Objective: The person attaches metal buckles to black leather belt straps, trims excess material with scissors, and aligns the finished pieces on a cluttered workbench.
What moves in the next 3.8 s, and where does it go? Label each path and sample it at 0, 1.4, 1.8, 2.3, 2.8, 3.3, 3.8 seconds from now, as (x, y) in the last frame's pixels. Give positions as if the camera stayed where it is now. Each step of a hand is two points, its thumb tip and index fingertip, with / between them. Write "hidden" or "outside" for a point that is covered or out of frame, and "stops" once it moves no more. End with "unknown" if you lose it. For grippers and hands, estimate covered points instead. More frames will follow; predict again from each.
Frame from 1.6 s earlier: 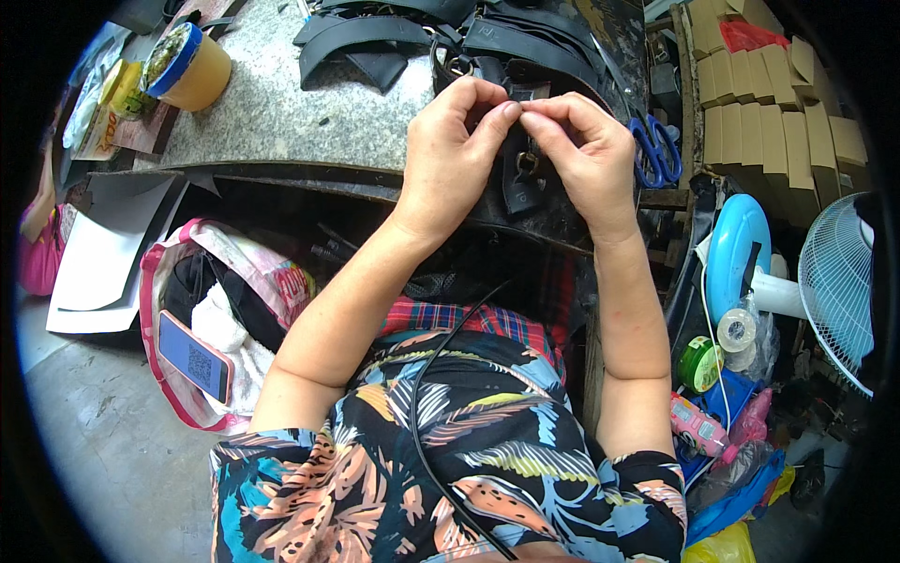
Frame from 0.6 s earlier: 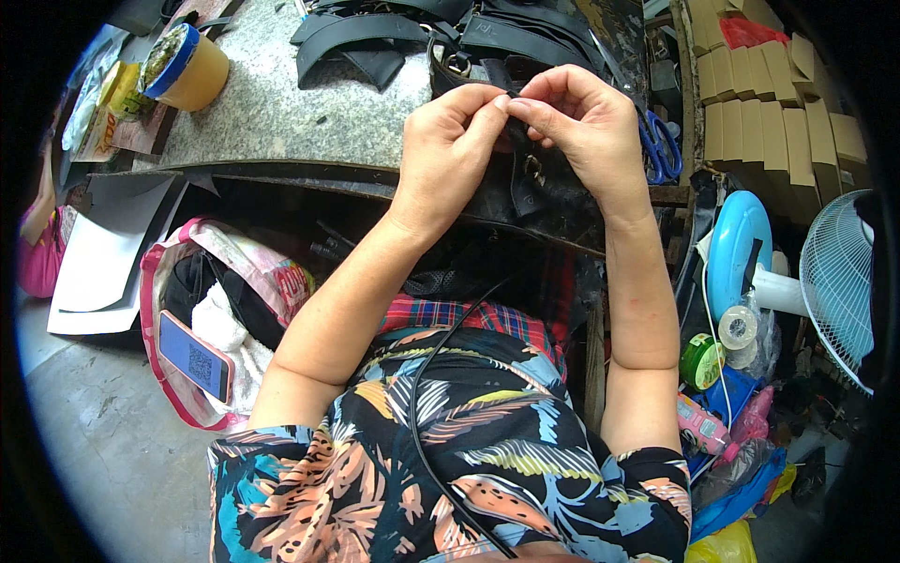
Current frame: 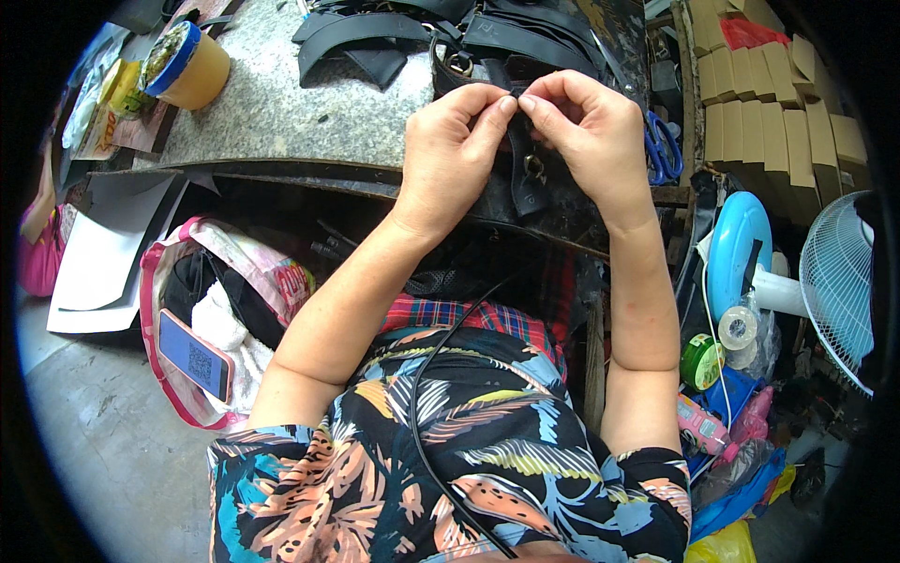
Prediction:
black leather strap with brass horsebit buckle: (527, 152) (552, 154) (529, 150) (528, 156) (518, 123) (528, 133) (531, 129)
left hand: (508, 103)/(509, 105) (523, 115)/(527, 99) (513, 121)/(520, 101) (524, 118)/(521, 101) (496, 76)/(490, 79) (501, 92)/(496, 97) (488, 86)/(488, 90)
right hand: (521, 99)/(523, 95) (562, 102)/(552, 90) (553, 111)/(548, 96) (552, 116)/(545, 99) (528, 188)/(540, 125) (566, 175)/(559, 148) (561, 189)/(562, 166)

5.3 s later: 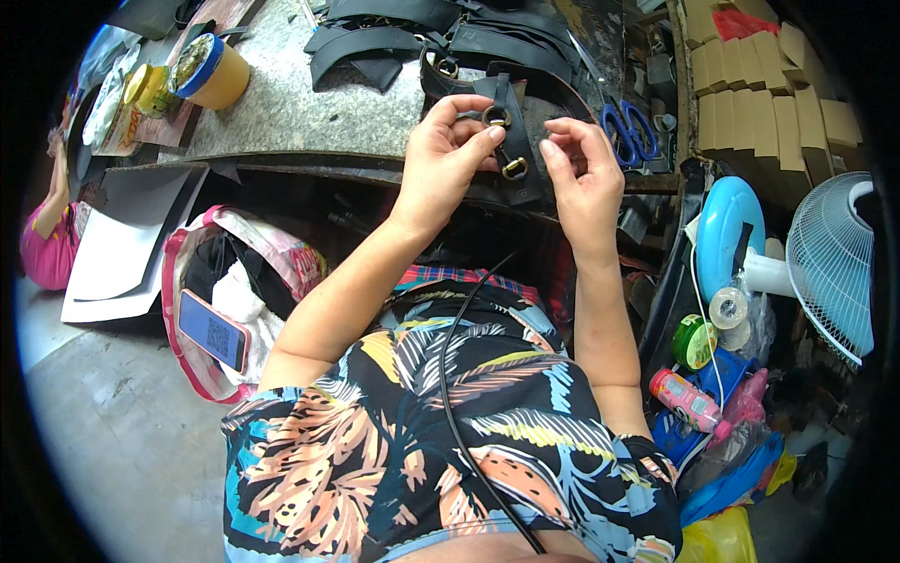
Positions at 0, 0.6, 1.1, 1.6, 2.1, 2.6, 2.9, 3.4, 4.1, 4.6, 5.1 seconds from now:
black leather strap with brass horsebit buckle: (513, 141) (519, 141) (511, 138) (510, 138) (511, 140) (512, 142) (503, 132) (512, 140) (514, 143) (525, 145) (531, 146)
left hand: (501, 128)/(491, 101) (509, 126)/(497, 99) (509, 106)/(503, 109) (502, 96)/(505, 105) (500, 107)/(508, 99) (501, 116)/(504, 108) (473, 70)/(479, 51) (496, 87)/(489, 68) (508, 111)/(502, 83) (507, 114)/(509, 79) (517, 115)/(524, 94)
right hand: (544, 141)/(550, 128) (523, 102)/(517, 99) (520, 110)/(517, 111) (509, 115)/(514, 114) (510, 125)/(513, 122) (511, 122)/(514, 120) (513, 118)/(518, 111) (512, 120)/(515, 114) (512, 108)/(516, 108) (514, 116)/(513, 115) (522, 107)/(524, 115)

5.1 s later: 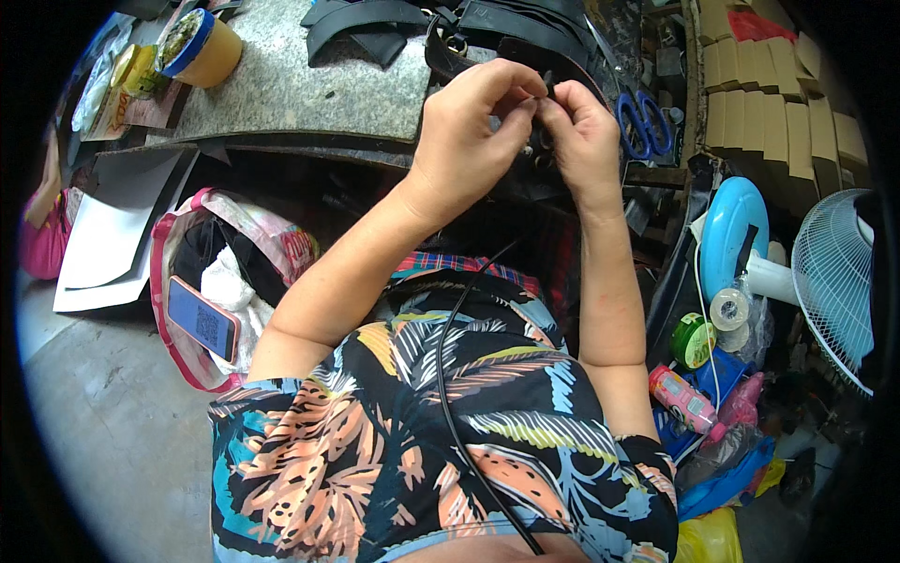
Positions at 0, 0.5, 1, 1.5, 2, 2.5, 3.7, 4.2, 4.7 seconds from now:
black leather strap with brass horsebit buckle: (541, 138) (544, 137) (534, 142) (540, 148) (529, 133) (528, 131) (537, 147) (499, 144) (500, 139)
left hand: (529, 105)/(539, 82) (528, 96)/(531, 100) (524, 79)/(535, 86) (528, 85)/(530, 67) (519, 113)/(532, 106) (516, 113)/(534, 104) (517, 156)/(540, 141) (427, 120)/(459, 90) (483, 150)/(475, 130)
right hand: (533, 96)/(534, 104) (542, 96)/(535, 105) (552, 100)/(535, 99) (549, 102)/(555, 94) (554, 110)/(542, 101) (562, 99)/(552, 88) (560, 135)/(574, 139) (564, 147)/(574, 123) (523, 146)/(533, 129)

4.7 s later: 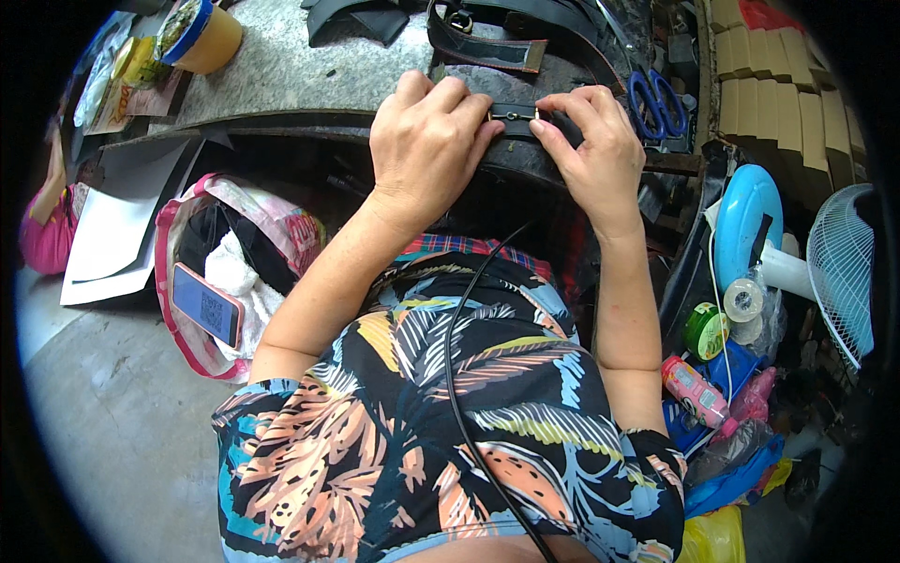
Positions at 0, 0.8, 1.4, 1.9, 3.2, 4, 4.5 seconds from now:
black leather strap with brass horsebit buckle: (510, 118) (464, 123) (515, 124) (524, 123) (529, 105) (516, 134) (539, 140)
left hand: (493, 129)/(485, 108) (443, 138)/(446, 116) (457, 139)/(455, 104) (444, 103)/(450, 85) (466, 101)/(464, 88) (454, 141)/(462, 128) (533, 151)/(549, 121)
right hand: (534, 125)/(544, 108) (491, 129)/(487, 105) (567, 134)/(583, 116) (603, 128)/(612, 97) (580, 120)/(581, 91) (567, 149)/(572, 138) (595, 145)/(597, 131)

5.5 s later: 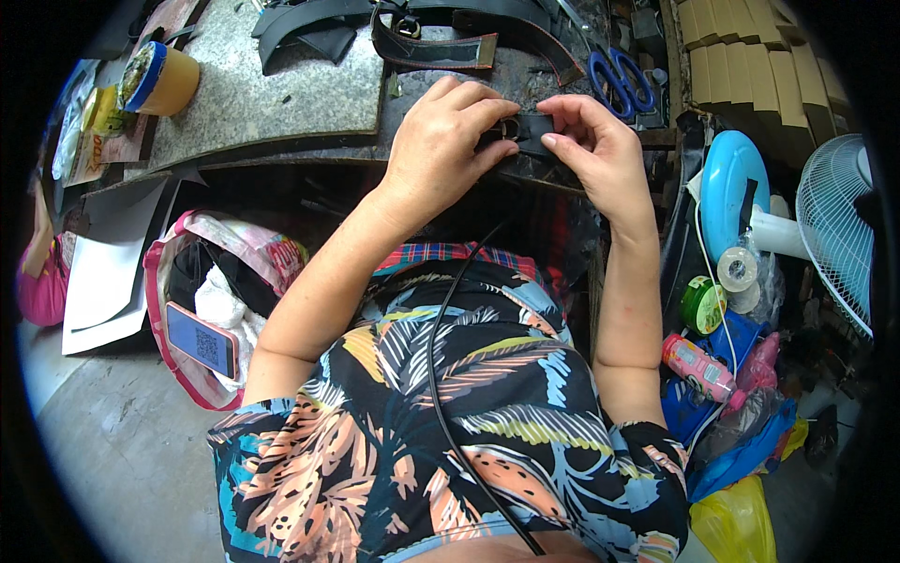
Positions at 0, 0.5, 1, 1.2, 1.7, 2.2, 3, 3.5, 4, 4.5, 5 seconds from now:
black leather strap with brass horsebit buckle: (503, 131) (499, 131) (479, 133) (474, 132) (480, 137) (480, 96) stops
curved black leather strap: (429, 53) (429, 53) (429, 53) (429, 53) (429, 53) (426, 50) (491, 141) (489, 139) (484, 136) (483, 129) (478, 122)
left hand: (506, 148)/(514, 107) (505, 146)/(514, 107) (444, 117)/(462, 77) (365, 138)/(385, 109) (425, 153)/(423, 101) (369, 53)/(391, 27) (435, 133)/(437, 99) (438, 141)/(429, 122) (438, 168)/(427, 154) (438, 160)/(437, 141) (465, 152)/(473, 105)
right hand: (547, 131)/(537, 106) (544, 141)/(530, 95) (562, 131)/(552, 114) (542, 151)/(541, 135) (544, 144)/(544, 132) (493, 93)/(480, 63) (546, 143)/(555, 116) (550, 144)/(559, 124) (556, 147)/(565, 131) (570, 124)/(579, 120) (521, 119)/(510, 99)

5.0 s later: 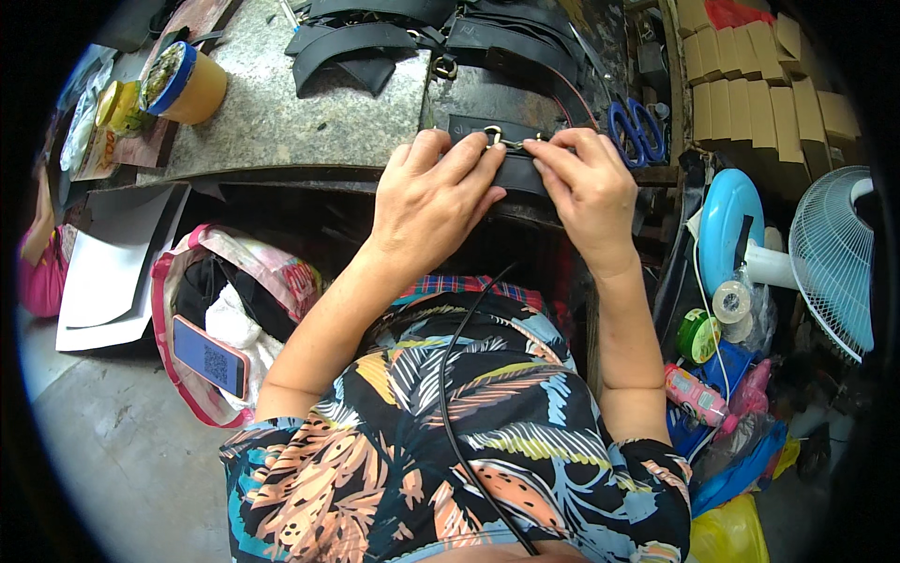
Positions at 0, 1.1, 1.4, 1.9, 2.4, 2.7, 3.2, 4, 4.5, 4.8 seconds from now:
brass horsebit buckle: (444, 66) (449, 65) (472, 78) (504, 84) (534, 128) (508, 165) (506, 173) stops
left hand: (488, 193)/(500, 149) (499, 195)/(506, 153) (507, 198)/(507, 147) (488, 111)/(482, 64) (511, 143)/(522, 115) (477, 170)/(480, 148) (446, 181)/(450, 168) (440, 187)/(455, 169) (442, 194)/(488, 170) (443, 185)/(460, 159)
right hand: (542, 164)/(534, 145) (452, 70)/(471, 63) (475, 70)/(479, 63) (532, 60)/(516, 56) (536, 143)/(518, 93) (554, 179)/(537, 153) (554, 185)/(543, 165) (553, 180)/(535, 149) (550, 179)/(522, 147) (551, 182)/(504, 162)

